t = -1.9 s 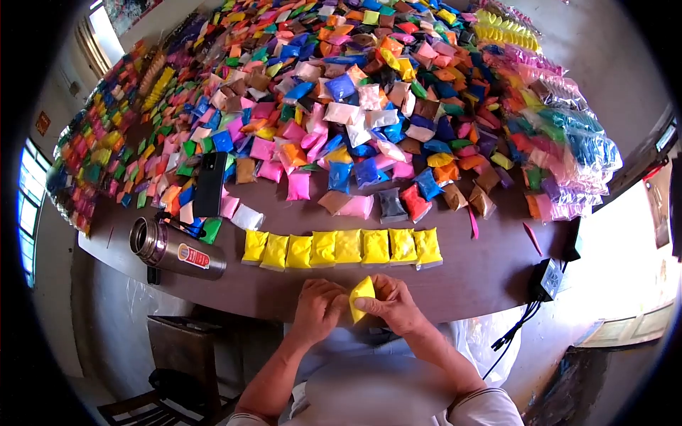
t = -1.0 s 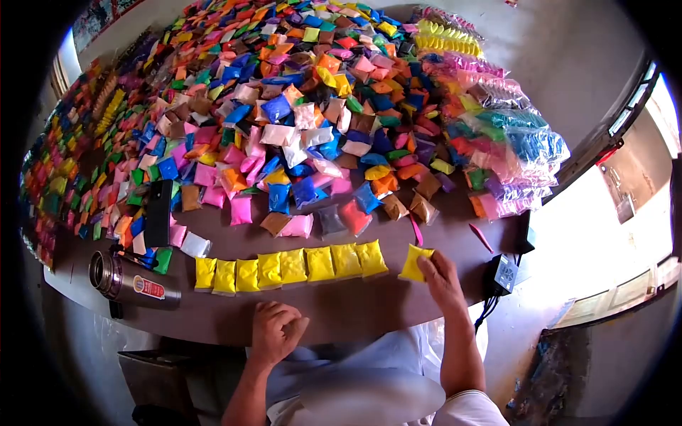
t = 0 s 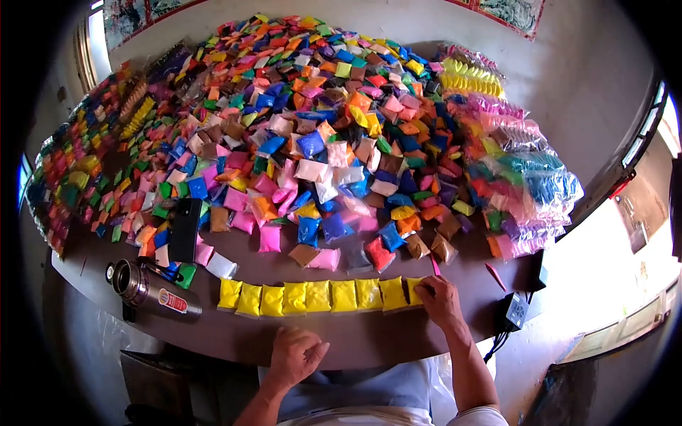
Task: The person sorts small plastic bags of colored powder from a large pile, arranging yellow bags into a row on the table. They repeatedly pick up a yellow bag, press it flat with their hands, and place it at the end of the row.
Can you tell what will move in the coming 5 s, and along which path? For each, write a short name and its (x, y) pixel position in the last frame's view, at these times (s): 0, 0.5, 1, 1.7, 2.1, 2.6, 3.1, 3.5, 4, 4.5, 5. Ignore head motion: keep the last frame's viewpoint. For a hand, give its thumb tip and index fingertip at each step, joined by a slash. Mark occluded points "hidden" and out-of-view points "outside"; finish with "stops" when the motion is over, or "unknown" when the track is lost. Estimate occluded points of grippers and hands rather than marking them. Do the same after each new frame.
yellow powder bag: (358, 116) (358, 116) (360, 116) (385, 291) (335, 330) (331, 337) (329, 334) (328, 333) stops
right hand: (417, 288)/(422, 285) (383, 166)/(384, 156) (353, 129)/(360, 120) (394, 296)/(386, 289) (342, 333)/(342, 319) (325, 338)/(321, 339) (333, 335)/(325, 334) (334, 332)/(325, 332) (332, 334)/(327, 332) (335, 337)/(331, 332) (321, 342)/(319, 333)

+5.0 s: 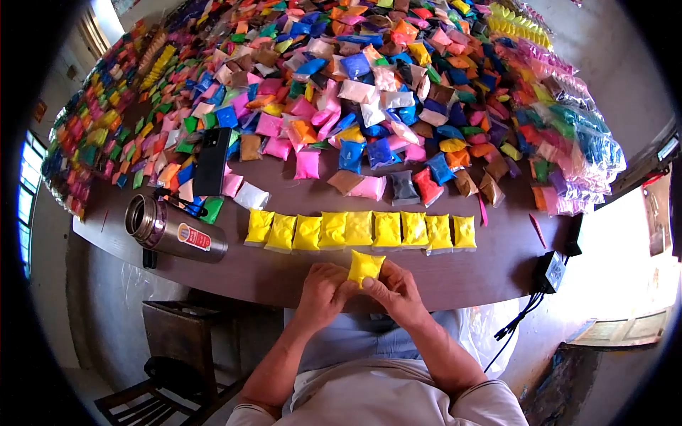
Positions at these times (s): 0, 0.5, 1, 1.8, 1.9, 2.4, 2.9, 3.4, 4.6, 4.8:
left hand: (357, 281)/(351, 279) (360, 286)/(353, 284) (360, 288)/(353, 286) (361, 286)/(355, 284) (361, 287)/(354, 285) (363, 288)/(354, 286) (367, 291)/(358, 285) (365, 291)/(356, 286) (356, 284)/(353, 285) (354, 284)/(353, 282)
right hand: (362, 281)/(359, 270) (365, 277)/(358, 268) (370, 275)/(359, 271) (366, 279)/(361, 270) (368, 282)/(360, 274) (371, 282)/(362, 275) (369, 276)/(360, 270) (382, 282)/(369, 275) (371, 275)/(365, 269) (362, 275)/(360, 262)

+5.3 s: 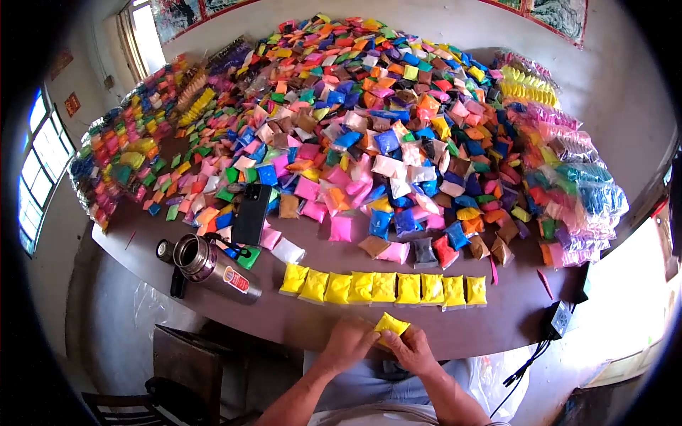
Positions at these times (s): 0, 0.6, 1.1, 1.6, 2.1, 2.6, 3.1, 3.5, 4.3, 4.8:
yellow powder bag: (390, 327) (426, 326) (499, 294) stops
yellow powder bag: (310, 174) (310, 174) (310, 174) (310, 174) (310, 174) (310, 174) (310, 174) (330, 208) (390, 306) (384, 332)
right hand: (385, 335)/(382, 329) (426, 328)/(424, 323) (498, 292)/(503, 290) (500, 287)/(508, 284) (504, 280)/(507, 279) (463, 234)/(464, 234) (312, 186)/(311, 177) (294, 190)/(305, 181) (396, 316)/(400, 304) (386, 332)/(385, 322)

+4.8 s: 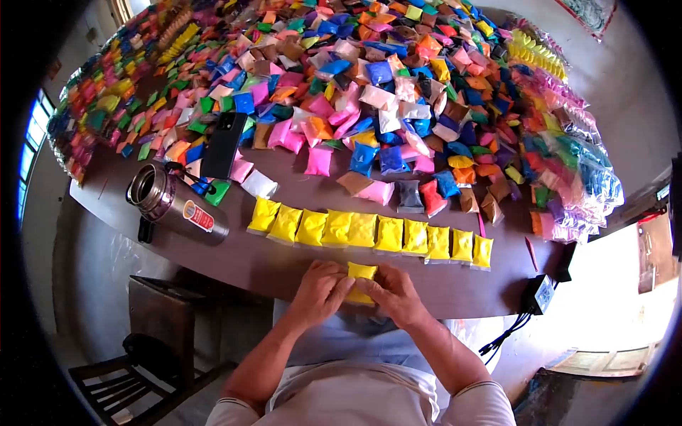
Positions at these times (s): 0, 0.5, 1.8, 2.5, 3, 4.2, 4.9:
yellow powder bag: (360, 282) (370, 281) (375, 282) (371, 278) stops

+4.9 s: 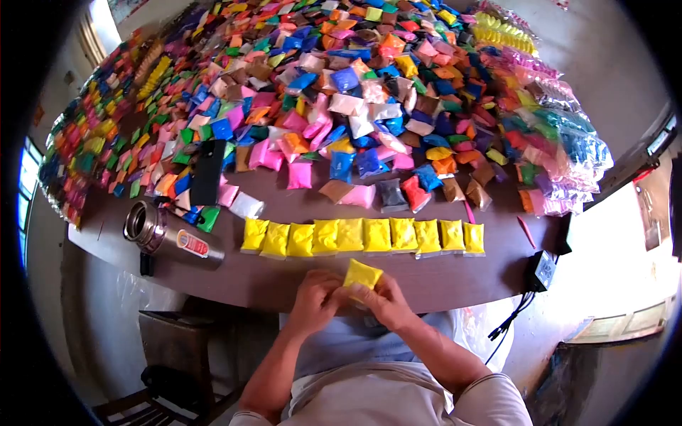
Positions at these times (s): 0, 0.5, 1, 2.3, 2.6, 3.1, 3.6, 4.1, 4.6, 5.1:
yellow powder bag: (361, 278) (422, 263) (491, 239) (488, 233) stops
left hand: (346, 292)/(343, 292) (354, 292)/(347, 293) (359, 288)/(349, 290) (356, 288)/(348, 289) (356, 290)/(348, 291) (355, 291)/(347, 292) (353, 292)/(345, 291) (354, 295)/(352, 269) (352, 292)/(348, 286) (355, 294)/(346, 292)
right hand: (353, 288)/(349, 278) (415, 269)/(422, 257) (490, 232)/(494, 238) (433, 238)/(437, 225) (400, 238)/(405, 226) (358, 238)/(358, 225) (331, 244)/(329, 236) (290, 249)/(282, 240) (296, 228)/(286, 219) (277, 129)/(285, 112)

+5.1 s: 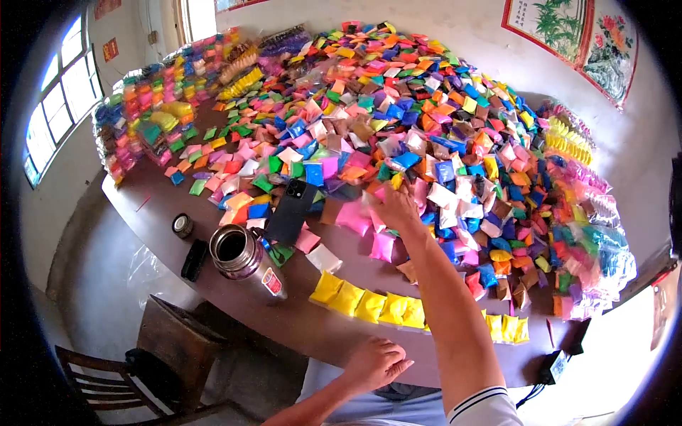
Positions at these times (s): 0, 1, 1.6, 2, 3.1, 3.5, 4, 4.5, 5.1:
yellow powder bag: (396, 182) (428, 352) (410, 358) (408, 349) (410, 351) (408, 357) stops
left hand: (409, 364)/(400, 360) (413, 366)/(404, 360) (406, 356)/(398, 359) (394, 344)/(396, 347) (398, 346)/(399, 340) (409, 361)/(405, 354) (415, 370)/(410, 359) (411, 364)/(406, 355) (411, 362)/(406, 356)
right hand: (374, 198)/(385, 183) (432, 346)/(429, 337) (411, 349)/(404, 339) (427, 355)/(415, 349) (418, 367)/(414, 362) (424, 368)/(422, 362) (421, 364)/(421, 360) stops

